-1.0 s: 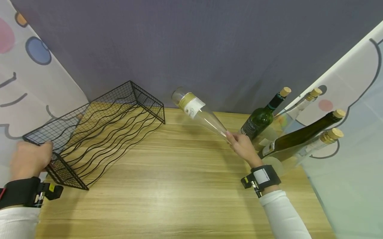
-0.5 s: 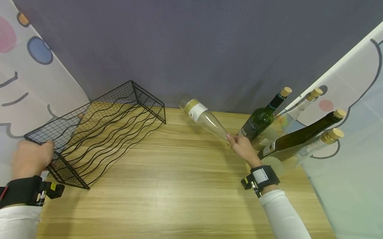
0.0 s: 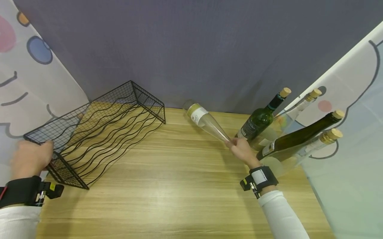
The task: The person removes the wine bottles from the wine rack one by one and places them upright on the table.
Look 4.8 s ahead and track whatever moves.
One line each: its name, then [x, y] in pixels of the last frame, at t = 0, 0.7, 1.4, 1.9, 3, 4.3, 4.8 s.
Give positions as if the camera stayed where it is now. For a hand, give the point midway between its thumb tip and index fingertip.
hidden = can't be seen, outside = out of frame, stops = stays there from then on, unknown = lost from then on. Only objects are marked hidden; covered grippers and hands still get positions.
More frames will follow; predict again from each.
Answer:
clear wine bottle with white and gold label: [207, 121] [206, 124] [208, 123] [211, 121] [211, 124] [210, 131] [212, 128]
left hand: [29, 150] [23, 145] [23, 146] [22, 146] [31, 150] [27, 149] [34, 152]
right hand: [227, 146] [226, 147] [228, 140] [239, 129] [245, 120] [214, 128] [219, 115]

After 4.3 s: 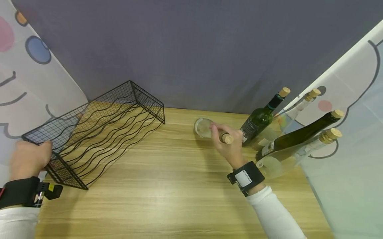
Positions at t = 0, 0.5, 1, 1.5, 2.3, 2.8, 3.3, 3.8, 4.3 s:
clear wine bottle with white and gold label: [209, 131] [212, 128] [214, 134] [213, 136] [214, 136] [214, 137] [218, 136] [225, 134] [236, 134]
left hand: [25, 149] [33, 153] [28, 151] [22, 148] [30, 153] stops
right hand: [213, 128] [218, 115] [221, 108] [219, 107] [219, 108] [220, 108] [224, 107] [236, 105] [251, 105]

